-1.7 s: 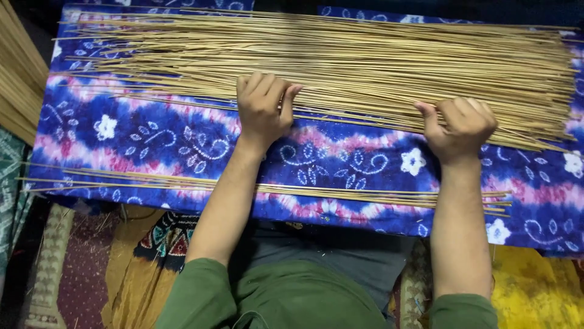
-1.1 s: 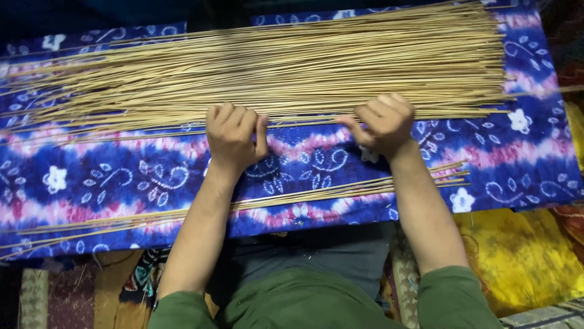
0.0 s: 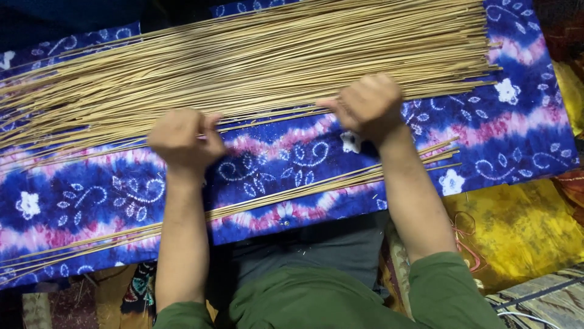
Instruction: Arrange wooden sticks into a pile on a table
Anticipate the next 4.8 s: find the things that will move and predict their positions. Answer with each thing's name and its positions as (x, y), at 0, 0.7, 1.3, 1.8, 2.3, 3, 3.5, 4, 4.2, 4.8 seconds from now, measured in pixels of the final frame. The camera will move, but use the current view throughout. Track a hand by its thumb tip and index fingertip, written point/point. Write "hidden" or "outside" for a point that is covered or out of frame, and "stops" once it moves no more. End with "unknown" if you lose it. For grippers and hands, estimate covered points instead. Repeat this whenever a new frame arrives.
single thin wooden stick: (255, 111) (247, 104) outside (231, 112) (263, 119) (244, 82) (250, 83) (256, 104) (256, 106) (260, 118)
left hand: (215, 115)/(201, 134) (196, 109)/(189, 137) (215, 109)/(207, 95) (214, 115)/(203, 111) (251, 115)/(245, 124) (188, 93)/(190, 96) (200, 95)/(197, 100) (218, 117)/(214, 127) (218, 119)/(213, 132) (219, 126)/(213, 142)
right hand: (328, 100)/(351, 105) (334, 89)/(359, 96) (359, 57)/(374, 84) (340, 83)/(363, 95) (319, 109)/(341, 112) (326, 88)/(354, 98) (327, 88)/(352, 101) (331, 96)/(355, 104) (331, 98)/(357, 107) (333, 104)/(363, 111)

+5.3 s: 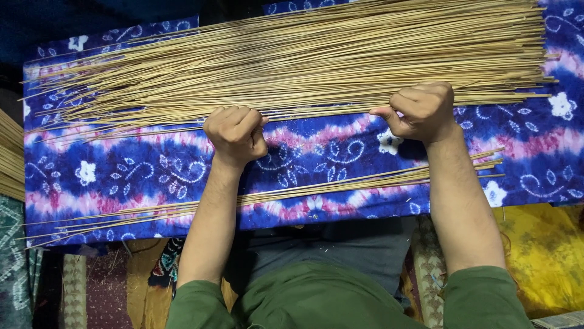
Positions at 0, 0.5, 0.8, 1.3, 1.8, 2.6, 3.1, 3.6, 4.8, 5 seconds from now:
single thin wooden stick: (301, 115) (302, 107) (301, 111) (303, 101) (304, 111) (317, 142) (316, 142) (315, 142) (317, 136) (319, 116)
left hand: (263, 116)/(254, 131) (261, 113)/(254, 128) (261, 112)/(252, 128) (262, 114)/(256, 129) (260, 115)/(254, 130) (302, 140)/(299, 151) (300, 140)/(300, 150) (303, 138)/(300, 149) (296, 138)/(299, 147) (299, 121)/(299, 130)
right hand: (375, 108)/(405, 117) (372, 100)/(402, 112) (372, 106)/(403, 115) (369, 95)/(401, 111) (370, 104)/(400, 115) (330, 138)/(356, 142) (328, 138)/(356, 143) (328, 138)/(356, 142) (329, 131)/(356, 137) (330, 114)/(356, 125)

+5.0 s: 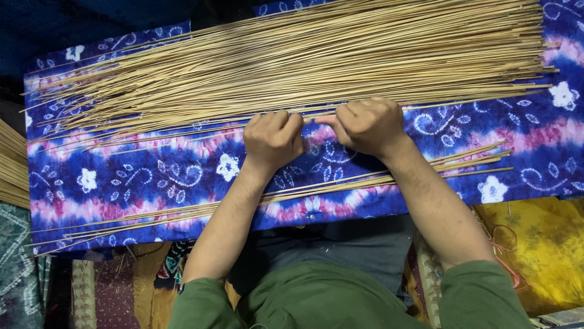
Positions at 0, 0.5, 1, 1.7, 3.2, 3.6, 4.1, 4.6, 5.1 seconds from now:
single thin wooden stick: (312, 117) (350, 60) (354, 51) (344, 115) (340, 86) (352, 71) (353, 58) (347, 50) (348, 98)
left hand: (293, 123)/(293, 131) (252, 96)/(247, 112) (246, 95)/(241, 111) (272, 124)/(268, 130) (277, 98)/(272, 108) (237, 93)/(236, 102) (215, 90)/(216, 102) (207, 89)/(210, 105) (236, 108)/(235, 125)
right hand: (323, 115)/(351, 124) (386, 64)/(408, 87) (390, 58)/(416, 82) (361, 107)/(382, 116) (345, 87)/(366, 99) (365, 73)/(388, 88) (384, 64)/(409, 79) (400, 57)/(418, 76) (377, 87)/(416, 100)

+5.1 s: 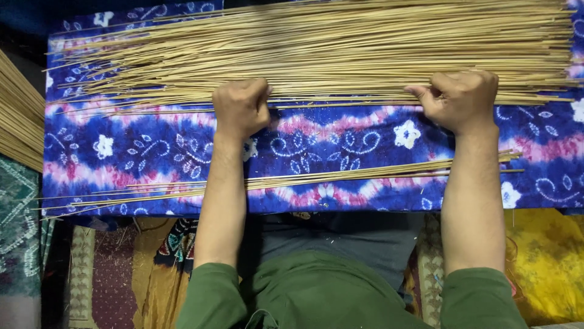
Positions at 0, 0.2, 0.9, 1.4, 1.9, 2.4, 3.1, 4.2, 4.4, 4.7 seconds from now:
single thin wooden stick: (374, 90) (361, 111) (350, 67) (350, 90) (345, 111) (345, 112) (348, 104) (343, 89) (343, 95) (344, 86)
left hand: (263, 88)/(259, 105) (292, 108)/(291, 121) (274, 74)/(271, 89) (268, 99)/(267, 110) (293, 117)/(287, 124) (294, 112)/(288, 122) (295, 109)/(286, 120) (290, 101)/(284, 114) stops
right hand: (403, 83)/(440, 99) (378, 110)/(406, 115) (418, 74)/(406, 80) (399, 95)/(433, 106) (383, 103)/(416, 113) (381, 109)/(419, 118) (381, 104)/(415, 114) (374, 93)/(407, 110) (375, 102)/(410, 114) (377, 89)/(407, 107)

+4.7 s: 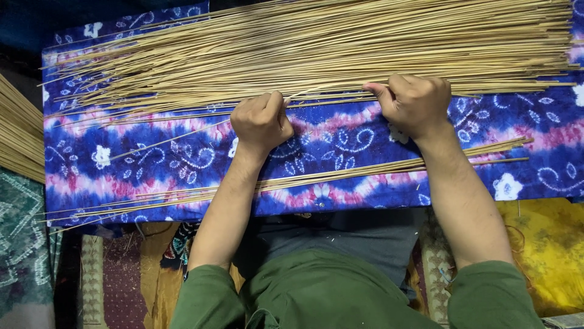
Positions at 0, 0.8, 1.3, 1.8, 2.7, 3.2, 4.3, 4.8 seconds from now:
single thin wooden stick: (333, 84) (331, 86) (330, 91) (328, 101) (330, 91) (329, 96) (310, 158) (304, 167)
left hand: (281, 101)/(276, 115) (283, 102)/(278, 114) (281, 103)/(279, 115) (280, 104)/(276, 115) (281, 95)/(271, 111) (286, 101)/(275, 113) (321, 130)/(311, 124) (310, 113)/(305, 114)
right hand: (367, 85)/(399, 102) (366, 87)/(396, 100) (368, 89)/(401, 104) (368, 106)/(402, 112) (374, 86)/(418, 90) (376, 92)/(421, 95) (365, 153)/(350, 132) (340, 186)/(336, 162)

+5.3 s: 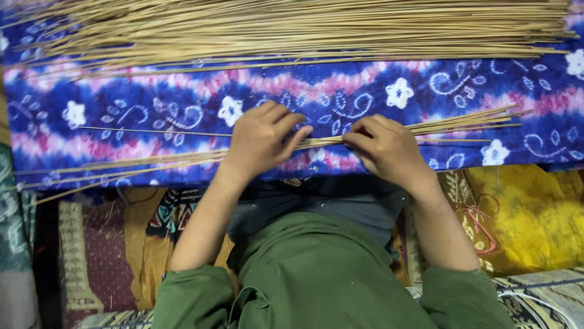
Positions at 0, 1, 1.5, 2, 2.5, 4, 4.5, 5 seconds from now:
small bundle of thin wooden sticks: (292, 145) (283, 180) (275, 185) (346, 137) (318, 119) (307, 76) (307, 78) (304, 85)
left hand: (307, 128)/(303, 122) (270, 182)/(271, 177) (261, 188)/(264, 179) (301, 203)/(303, 175) (316, 166)/(326, 145) (314, 133)/(317, 128) (316, 131)/(318, 126) (311, 133)/(314, 125)
right hand: (349, 147)/(346, 140) (361, 175)/(359, 164) (379, 181)/(369, 180) (343, 181)/(329, 172) (313, 185)/(304, 183) (307, 192)/(304, 203) (308, 190)/(303, 201) (305, 202)/(303, 195)

